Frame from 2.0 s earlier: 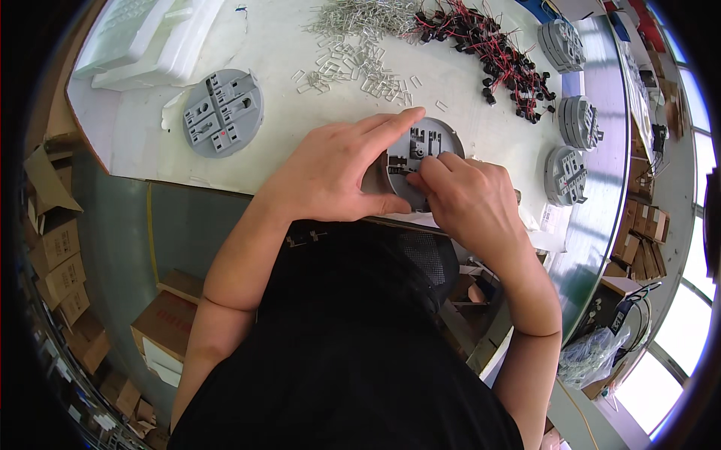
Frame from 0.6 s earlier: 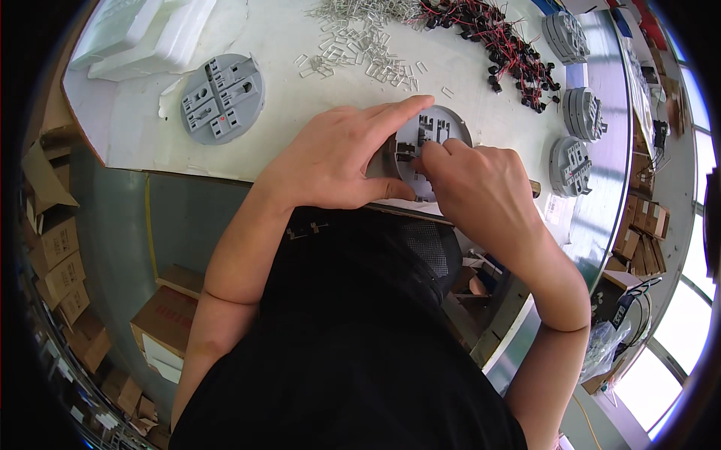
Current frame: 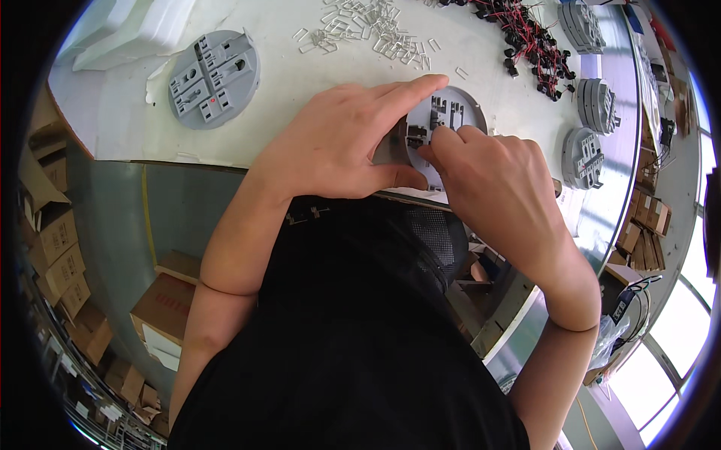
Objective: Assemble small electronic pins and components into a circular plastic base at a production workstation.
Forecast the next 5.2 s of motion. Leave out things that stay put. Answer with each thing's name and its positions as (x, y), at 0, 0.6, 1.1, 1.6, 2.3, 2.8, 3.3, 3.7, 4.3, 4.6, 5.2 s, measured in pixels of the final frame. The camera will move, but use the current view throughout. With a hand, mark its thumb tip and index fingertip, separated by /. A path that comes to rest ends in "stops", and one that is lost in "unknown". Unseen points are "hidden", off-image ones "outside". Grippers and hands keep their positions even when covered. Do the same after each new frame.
round gray plastic base: (444, 137) (444, 139) (444, 140) (445, 142) (444, 111) (684, 251) (623, 293) stops
round gray plastic base: (587, 157) (587, 157) (587, 157) (587, 157) (587, 157) (587, 157) (587, 157) (553, 149) (425, 148) (431, 133) (434, 137)
wooden-handled metal pick tool: (493, 166) (494, 169) (494, 169) (495, 171) hidden hidden (609, 182) (578, 145) (468, 63) (517, 71) (492, 87)
small green terminal block: hidden hidden hidden hidden hidden (511, 141) (423, 110) (355, 96) (405, 94) (415, 79) (417, 85)
left hand: (408, 183)/(451, 79) (414, 184)/(454, 81) (413, 182)/(443, 85) (414, 188)/(455, 83) (431, 157)/(430, 61) (514, 140)/(543, 122) (369, 122)/(384, 106) (379, 149)/(381, 94) (405, 200)/(431, 95) (418, 190)/(439, 84) (416, 188)/(438, 90)
right hand: (437, 159)/(458, 164) (439, 157)/(461, 167) (437, 162)/(460, 166) (442, 163)/(463, 169) (449, 185)/(461, 152) (634, 178)/(645, 186) (601, 174)/(593, 189) (576, 169)/(574, 177) (455, 75)/(465, 73) (474, 80)/(479, 77) (460, 101)/(468, 112)

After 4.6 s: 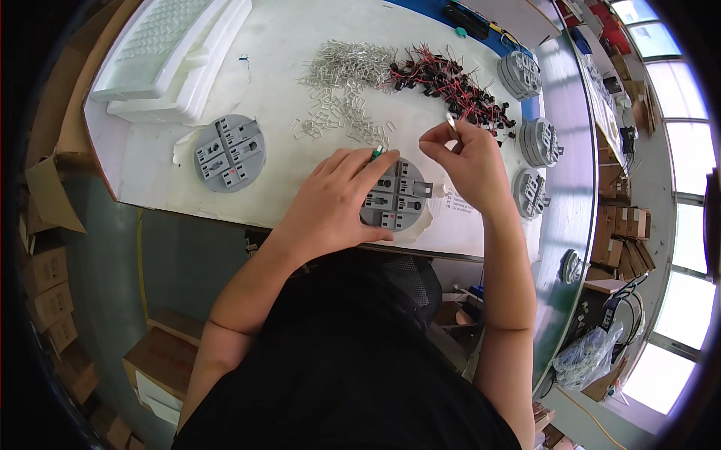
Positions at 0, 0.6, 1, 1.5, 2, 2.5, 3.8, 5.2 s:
wooden-handled metal pick tool: (456, 134) (439, 150) (442, 157) (448, 158) (440, 160) (440, 162) (467, 134) (471, 231)
small green terminal block: (377, 154) (380, 158) (381, 159) (379, 157) (378, 156) (373, 154) (404, 179) (410, 176)
left hand: (387, 241)/(395, 156) (386, 239)/(395, 161) (386, 240)/(395, 162) (385, 241)/(395, 160) (377, 237)/(396, 160) (381, 231)/(393, 157) (402, 191)/(411, 166) (393, 216)/(391, 210)
right hand: (423, 148)/(428, 144) (414, 166)/(423, 174) (416, 170)/(424, 179) (416, 171)/(422, 176) (409, 174)/(413, 177) (411, 167)/(411, 175) (452, 141)/(461, 134) (429, 224)/(432, 210)

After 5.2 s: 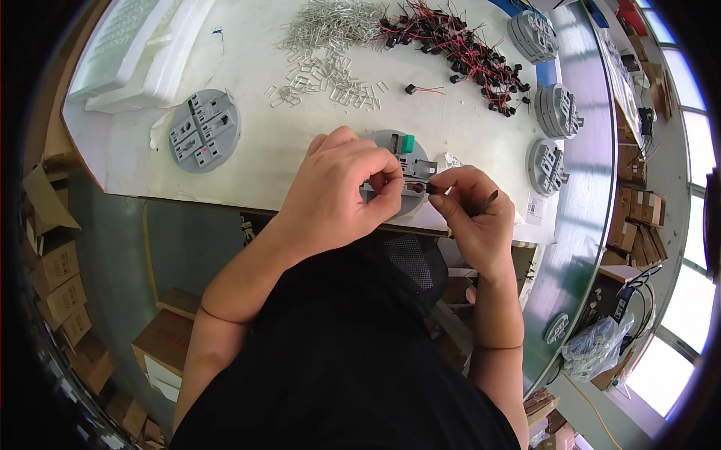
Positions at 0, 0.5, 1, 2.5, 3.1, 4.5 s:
round gray plastic base: (394, 173) (397, 171) (393, 171) (398, 175) (401, 175) (408, 164)
wooden-handled metal pick tool: (479, 208) (443, 199) (463, 210) (495, 202) (505, 188) (447, 186)
black buzzer with red wires: (430, 188) (414, 184) (426, 192) (419, 188) (419, 188) hidden
left hand: (387, 189)/(384, 182) (387, 188)/(384, 183) (404, 199)/(407, 180) (398, 185)/(395, 177) (406, 203)/(433, 132) (398, 213)/(392, 115)
right hand: (430, 198)/(433, 182) (429, 193)/(422, 180) (428, 204)/(431, 187) (551, 170)/(485, 193) (582, 163)/(517, 184) (395, 172)/(416, 181)

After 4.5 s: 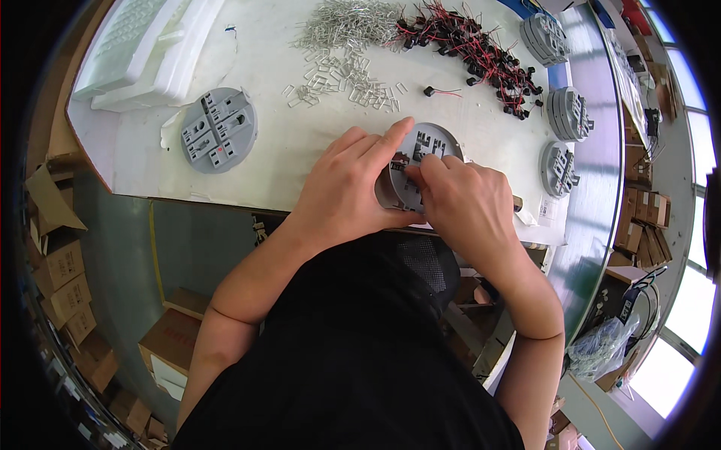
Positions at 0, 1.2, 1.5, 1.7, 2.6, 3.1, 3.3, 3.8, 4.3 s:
round gray plastic base: (426, 166) (419, 168) (418, 171) (417, 171) (416, 167) (414, 170) (413, 170) (417, 170) (446, 171)
wooden-handled metal pick tool: (464, 188) (475, 173) (470, 175) (467, 174) (459, 173) (459, 171) (460, 170) (461, 175) hidden
left hand: (415, 215)/(411, 117) (411, 211)/(414, 114) (415, 212)/(414, 113) (417, 213)/(415, 114) (415, 210)/(417, 114) (420, 212)/(415, 115) (421, 210)/(416, 113) (418, 213)/(417, 116) (388, 183)/(386, 130)
right hand: (413, 174)/(434, 183) (432, 173)/(437, 175) (434, 169)/(436, 170) (431, 170)/(433, 171) (427, 167)/(435, 170) (426, 162)/(440, 163) (424, 161)/(439, 162) (427, 169)/(437, 170) (421, 205)/(423, 175)

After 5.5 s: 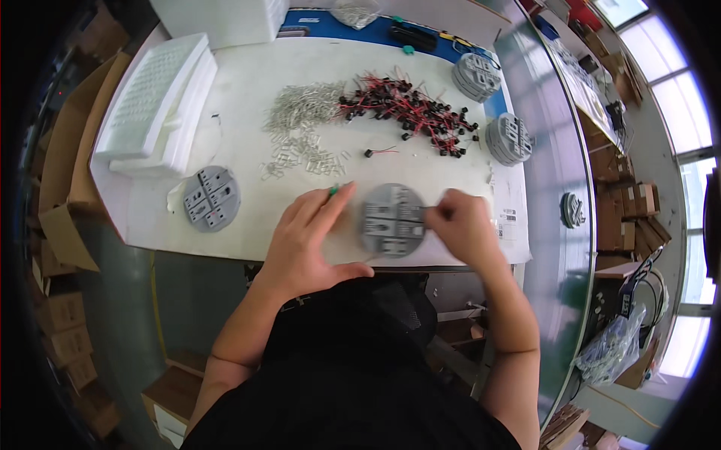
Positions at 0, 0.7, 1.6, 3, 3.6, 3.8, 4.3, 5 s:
round gray plastic base: (392, 220) (349, 221) stops
wooden-handled metal pick tool: hidden (416, 190) (427, 233) (402, 237) (371, 145) (368, 143) (402, 178) (405, 175)
small green terminal block: (333, 190) (329, 181) (341, 232) (348, 178) (310, 216) (307, 222) (339, 204) (336, 204)
black buzzer with red wires: (370, 153) (370, 178) (388, 223) hidden (376, 233) stops
left hand: (358, 253)/(351, 191) (355, 198)/(344, 169) (352, 229)/(348, 227) (369, 228)/(359, 186) (320, 224)/(317, 204) (314, 231)/(308, 209) (341, 214)/(342, 191) (339, 214)/(340, 192)
right hand: (429, 213)/(440, 213) (370, 171)/(373, 168) (393, 231)/(392, 213) (421, 218)/(398, 245) (357, 151)/(353, 143) (356, 152)/(360, 145) (375, 191)/(385, 175) (376, 189)/(384, 187)

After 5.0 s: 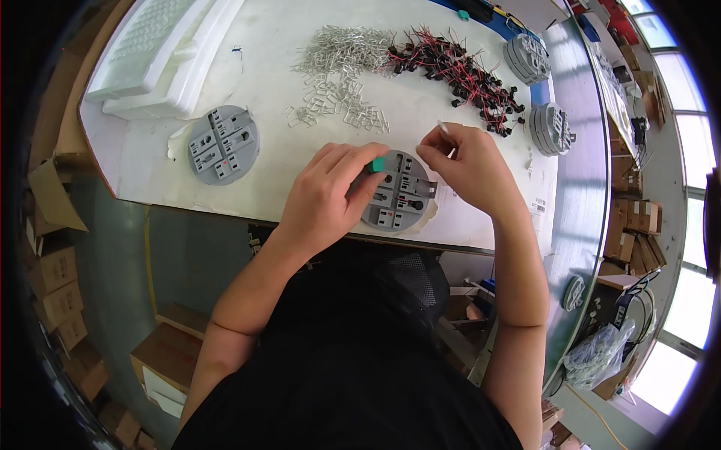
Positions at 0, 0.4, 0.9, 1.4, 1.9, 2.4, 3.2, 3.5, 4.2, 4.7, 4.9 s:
round gray plastic base: (394, 191) (397, 191) (400, 192) (408, 190) (409, 191) stops
wooden-handled metal pick tool: (453, 144) (440, 152) (458, 165) (469, 168) (471, 197) (448, 207) (447, 210) (451, 201) (446, 201) (447, 204) (449, 207)
small green terminal block: (376, 164) (376, 164) (403, 160) (415, 181) (426, 203) hidden hidden hidden hidden hidden hidden
left hand: (376, 176)/(384, 151) (375, 171)/(386, 149) (400, 170)/(410, 151) (410, 208)/(421, 150) (406, 232)/(404, 146) (405, 236)/(389, 149) (409, 235)/(389, 150) (408, 233)/(388, 148) (412, 235)/(391, 149) stops
right hand: (419, 153)/(426, 153) (408, 163)/(415, 162) (426, 135)/(424, 152) (464, 118)/(441, 147) (442, 175)/(447, 191) (407, 190)/(427, 206) (400, 198)/(416, 205) (403, 193)/(423, 200) (409, 191)/(420, 200) (408, 192)/(423, 209) (409, 193)/(429, 211)

